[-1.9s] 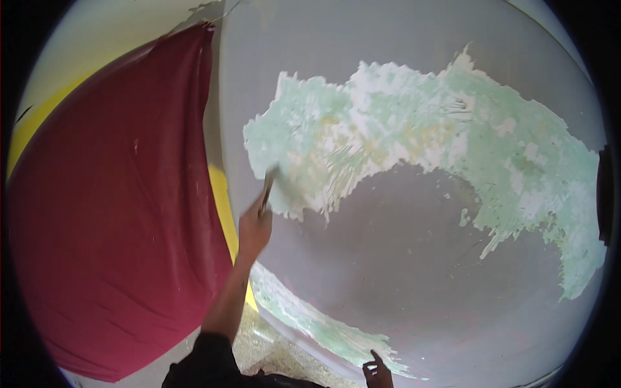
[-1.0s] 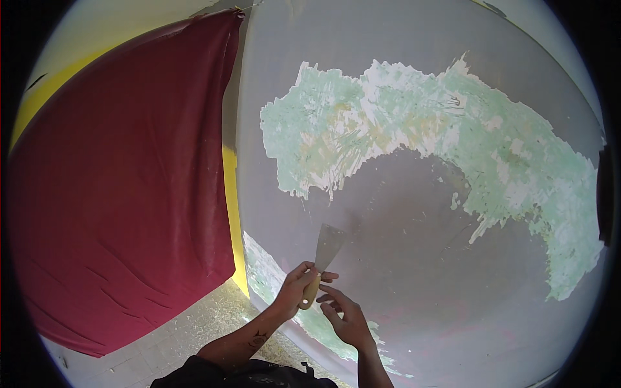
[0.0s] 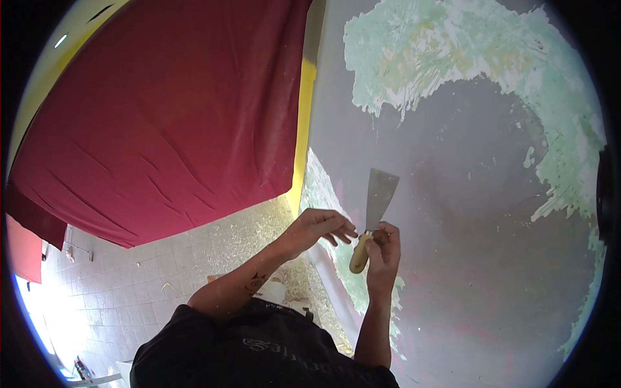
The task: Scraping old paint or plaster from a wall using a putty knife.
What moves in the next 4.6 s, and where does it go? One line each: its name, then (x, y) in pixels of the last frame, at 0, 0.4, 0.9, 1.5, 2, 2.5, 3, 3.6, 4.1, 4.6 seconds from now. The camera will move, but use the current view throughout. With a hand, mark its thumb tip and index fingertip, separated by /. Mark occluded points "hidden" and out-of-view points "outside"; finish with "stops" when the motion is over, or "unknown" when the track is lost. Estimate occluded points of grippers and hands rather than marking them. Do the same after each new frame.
putty knife with wooden handle: (373, 222) (388, 213) (407, 115) (402, 41) (386, 29) (397, 27) (387, 2) (402, 15) (388, 21) (380, 16)
left hand: (342, 219)/(352, 229) (346, 223)/(355, 233) (285, 206)/(295, 214) (267, 195)/(277, 203) (250, 192)/(260, 199) (257, 194)/(265, 201) (259, 196)/(268, 203) (269, 189)/(276, 197) (260, 190)/(269, 195) (257, 185)/(264, 189)
right hand: (371, 243)/(378, 226) (385, 235)/(394, 216) (418, 139)/(417, 114) (414, 52)/(411, 39) (395, 29)/(402, 22) (399, 23)/(405, 24) (390, 8)/(402, 12) (404, 20)/(413, 20) (391, 25)/(397, 25) (386, 18)/(394, 20)

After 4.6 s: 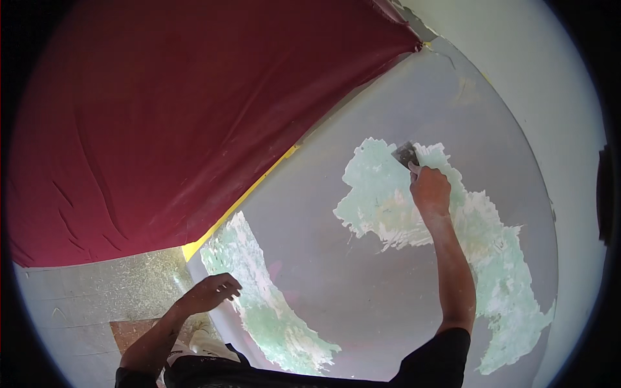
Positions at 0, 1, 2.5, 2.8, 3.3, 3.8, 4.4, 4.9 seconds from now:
putty knife with wooden handle: (411, 163) (417, 181) (408, 177) (407, 172) (405, 167) (404, 169) (399, 161) (397, 150)
left hand: (236, 287)/(238, 288) (252, 298)/(256, 299) (256, 302)/(259, 302) (254, 303)/(259, 302) (252, 303)/(257, 302) (249, 305)/(253, 304) (252, 302)/(256, 299) (251, 299)/(256, 300)
right hand: (418, 171)/(419, 172) (420, 187)/(423, 190) (412, 184)/(416, 190) (411, 178)/(414, 184) (408, 178)/(411, 180) (408, 172)/(412, 180) (401, 171)/(407, 175) (399, 159)/(402, 163)

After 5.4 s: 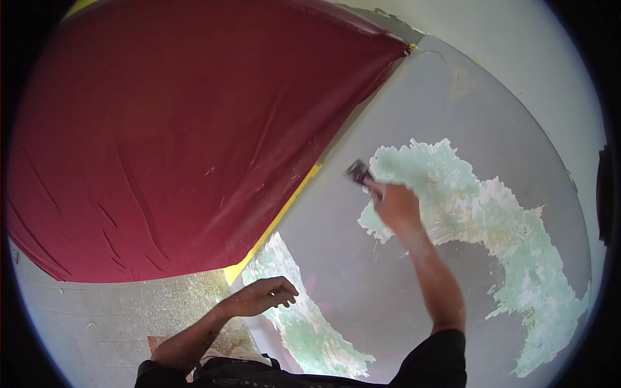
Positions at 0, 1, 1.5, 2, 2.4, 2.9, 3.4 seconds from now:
putty knife with wooden handle: (365, 179) (310, 267) (341, 237) (313, 245) (337, 245) (341, 243) (345, 233)
left hand: (287, 298)/(293, 293) (313, 273)/(308, 269) (337, 245)/(333, 239) (307, 251)/(306, 242) (326, 256)/(326, 243) (329, 255)/(327, 245) (334, 236)/(328, 226)
right hand: (374, 188)/(374, 186) (415, 338)/(425, 326) (431, 359)/(435, 355) (439, 356)/(439, 354) stops

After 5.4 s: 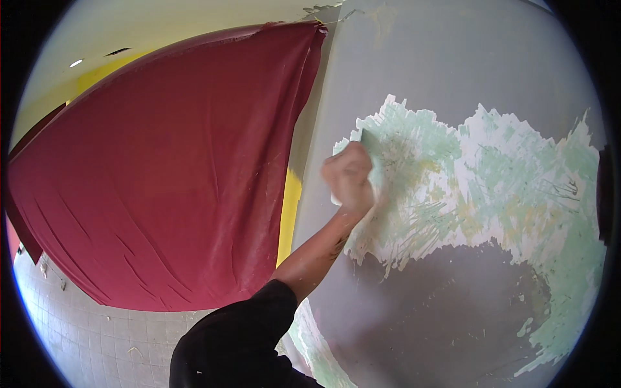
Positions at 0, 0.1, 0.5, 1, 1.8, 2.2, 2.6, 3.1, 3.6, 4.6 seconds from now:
putty knife with wooden handle: (357, 145) (357, 145) (354, 143) (354, 139) (354, 137) (349, 146) (348, 149) (352, 147) (328, 166) (334, 154)
left hand: (368, 173)/(357, 179) (361, 173)/(356, 180) (356, 162)/(353, 177) (355, 160)/(347, 171) (345, 149)/(342, 161) (324, 149)/(332, 163) (333, 161)/(335, 171) (328, 159)/(335, 171) (292, 187)/(302, 198) (329, 160)/(330, 179)

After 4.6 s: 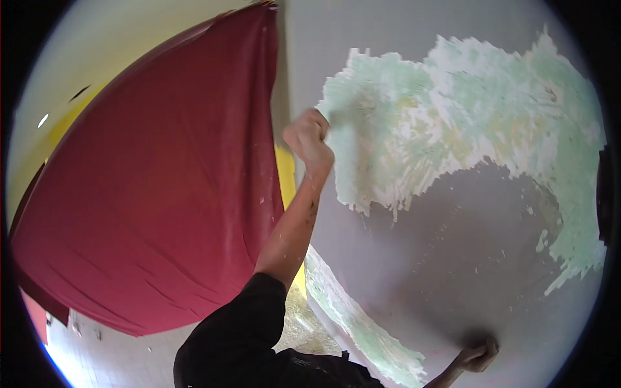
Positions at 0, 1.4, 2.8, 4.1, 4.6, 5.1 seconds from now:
putty knife with wooden handle: (316, 116) (327, 292) (302, 273) (290, 252) (306, 163) (331, 123)
left hand: (313, 123)/(319, 141) (338, 293)/(324, 299) (315, 276)/(306, 274) (280, 255)/(291, 254) (306, 182)/(306, 165) (335, 148)/(331, 129)
right hand: (487, 350)/(491, 342) (487, 333)/(489, 327) (491, 326)/(493, 317) unknown

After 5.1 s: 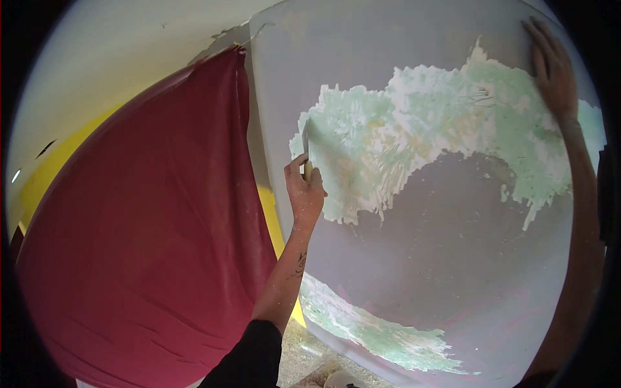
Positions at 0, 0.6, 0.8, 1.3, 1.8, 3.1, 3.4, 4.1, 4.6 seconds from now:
putty knife with wooden handle: (307, 151) (303, 149) (295, 151) (291, 154) (277, 146) (284, 157) (293, 154) (304, 144) (303, 132)
left hand: (314, 172)/(308, 157) (303, 170)/(298, 155) (296, 170)/(296, 158) (301, 172)/(302, 165) (292, 162)/(280, 153) (294, 177)/(287, 168) (299, 180)/(292, 164) (309, 166)/(319, 159) (308, 172)/(328, 167)
right hand: (536, 46)/(524, 19) (379, 163)/(359, 146) (378, 157)/(364, 141) (377, 154)/(362, 141) (380, 153)/(364, 141) stops

